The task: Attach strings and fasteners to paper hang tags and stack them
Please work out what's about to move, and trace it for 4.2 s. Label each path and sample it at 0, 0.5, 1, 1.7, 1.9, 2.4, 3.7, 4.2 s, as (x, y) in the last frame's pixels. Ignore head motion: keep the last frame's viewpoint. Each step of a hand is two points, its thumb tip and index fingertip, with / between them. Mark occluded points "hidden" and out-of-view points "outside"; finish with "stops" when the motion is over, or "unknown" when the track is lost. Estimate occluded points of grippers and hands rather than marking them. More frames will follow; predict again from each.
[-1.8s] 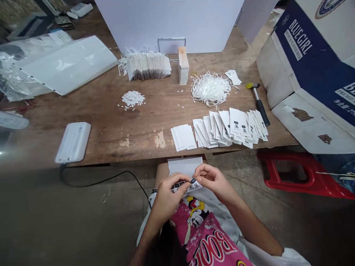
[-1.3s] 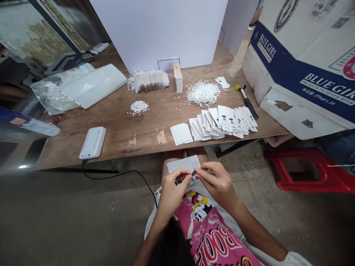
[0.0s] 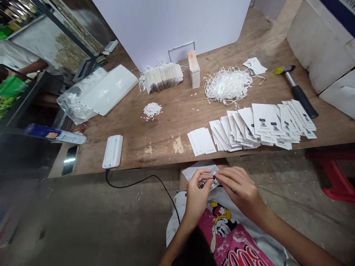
sheet of black label stickers: (207, 182) (210, 174) (211, 173) (212, 173) (212, 172) (205, 178) (211, 174) (207, 174)
small black label sticker: (214, 177) (214, 148) (207, 145) stops
left hand: (212, 178)/(211, 172) (204, 171)/(207, 154) (203, 170)/(206, 152) (203, 169)/(207, 150) (204, 168)/(207, 149) (212, 177)/(204, 160) (217, 180)/(206, 164) (209, 175)/(204, 160)
right hand: (222, 180)/(214, 178) (217, 148)/(217, 151) (213, 145)/(211, 147) (219, 147)/(213, 140) (221, 147)/(212, 133) (215, 168)/(207, 159) (219, 184)/(213, 180) (216, 174)/(211, 168)

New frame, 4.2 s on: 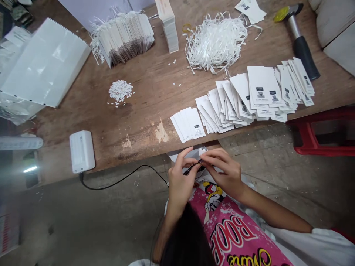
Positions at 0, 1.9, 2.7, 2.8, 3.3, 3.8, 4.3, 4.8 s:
sheet of black label stickers: (196, 164) (192, 159) (195, 155) (196, 155) (195, 155) (195, 153) (195, 154) (196, 157)
small black label sticker: (200, 161) hidden (190, 130) stops
left hand: (199, 163)/(192, 148) (190, 162)/(185, 146) (189, 158)/(190, 138) stops

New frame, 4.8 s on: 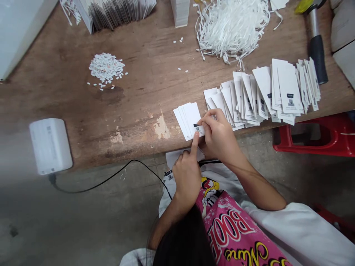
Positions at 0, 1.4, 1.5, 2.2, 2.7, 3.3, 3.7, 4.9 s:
sheet of black label stickers: (199, 156) (199, 158) (200, 157) (200, 160) (202, 161) (204, 177) (209, 176) (197, 171)
white paper hang tag: (194, 119) (194, 119) (194, 119) (203, 119) (207, 119) (313, 81) (295, 86) (295, 86)
white paper hang tag: hidden hidden hidden hidden (208, 131) (208, 131) (208, 131) (200, 120)
small black label sticker: (196, 126) (296, 92) stops
left hand: (189, 158)/(195, 134) (191, 158)/(193, 133) (191, 158)/(193, 133) (197, 164)/(184, 140) (198, 164)/(191, 142) (208, 169)/(205, 160) (215, 174)/(213, 167) (200, 165)/(198, 157)
right hand: (205, 123)/(197, 126) (204, 137)/(194, 122) (204, 135)/(195, 120) (217, 129)/(210, 122) (227, 125)/(219, 124) (292, 125)/(280, 104) (232, 163)/(222, 147) (207, 141)/(206, 128)

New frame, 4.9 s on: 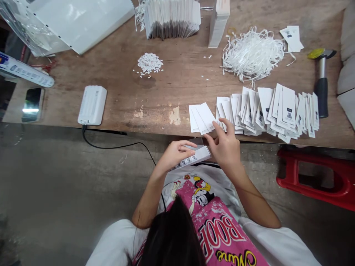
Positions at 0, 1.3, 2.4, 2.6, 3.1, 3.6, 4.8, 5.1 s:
sheet of black label stickers: (193, 157) (193, 162) (196, 163) (194, 162) (196, 157) (203, 152) (194, 149) (194, 149)
small black label sticker: hidden hidden (201, 160) (200, 157) (202, 153) hidden (199, 115) (199, 121)
left hand: (197, 152)/(197, 148) (187, 159)/(190, 155) (198, 160)/(197, 162) (197, 158)/(197, 160) (199, 153)/(199, 155) (204, 149)/(205, 149) (185, 146)/(179, 124) (185, 146)/(178, 124)
right hand: (208, 135)/(211, 125) (207, 154)/(205, 155) (203, 156)/(204, 160) (204, 154)/(201, 152) (205, 156)/(202, 151) (211, 152)/(207, 150) (201, 119)/(201, 116) (200, 121)/(200, 120)

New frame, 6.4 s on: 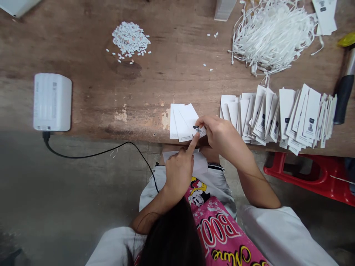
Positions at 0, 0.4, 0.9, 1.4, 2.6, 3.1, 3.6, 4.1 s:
sheet of black label stickers: (199, 163) (199, 164) (195, 165) (190, 170) (186, 171) (187, 163) (191, 160) (189, 161)
white paper hang tag: (192, 121) (192, 121) (195, 118) (214, 133) (317, 119) stops
small black label sticker: (196, 127) (197, 126) (197, 122) hidden (314, 123) (314, 123) (314, 123) hidden
small black label sticker: hidden hidden hidden hidden (190, 171) (185, 151) (180, 134) (178, 133)
left hand: (190, 156)/(195, 134) (190, 157)/(195, 134) (184, 162)/(176, 136) (184, 174)/(180, 144) (185, 171)/(189, 171) (182, 163)/(183, 148) (176, 157)/(182, 141) (175, 157)/(182, 139)
right hand: (205, 129)/(196, 127) (212, 124)/(199, 118) (197, 144)/(197, 124) (232, 148)/(223, 139) (193, 166)/(190, 165) (194, 170)/(188, 175) (183, 133)/(181, 133) (182, 132)/(179, 134)

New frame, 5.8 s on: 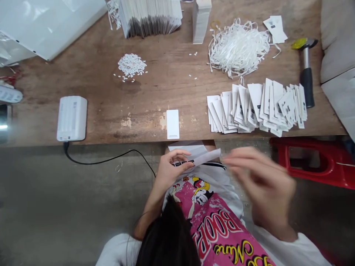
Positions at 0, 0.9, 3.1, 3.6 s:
sheet of black label stickers: (197, 159) (186, 155) hidden hidden
white paper hang tag: (173, 124) (173, 124) (174, 128) (177, 118)
small black label sticker: hidden (185, 158) (174, 127) hidden
left hand: (194, 163)/(190, 156) (183, 156)/(180, 153) unknown
right hand: (233, 162)/(228, 155) (190, 162)/(185, 153) (175, 121)/(173, 117) (168, 133)/(172, 136)

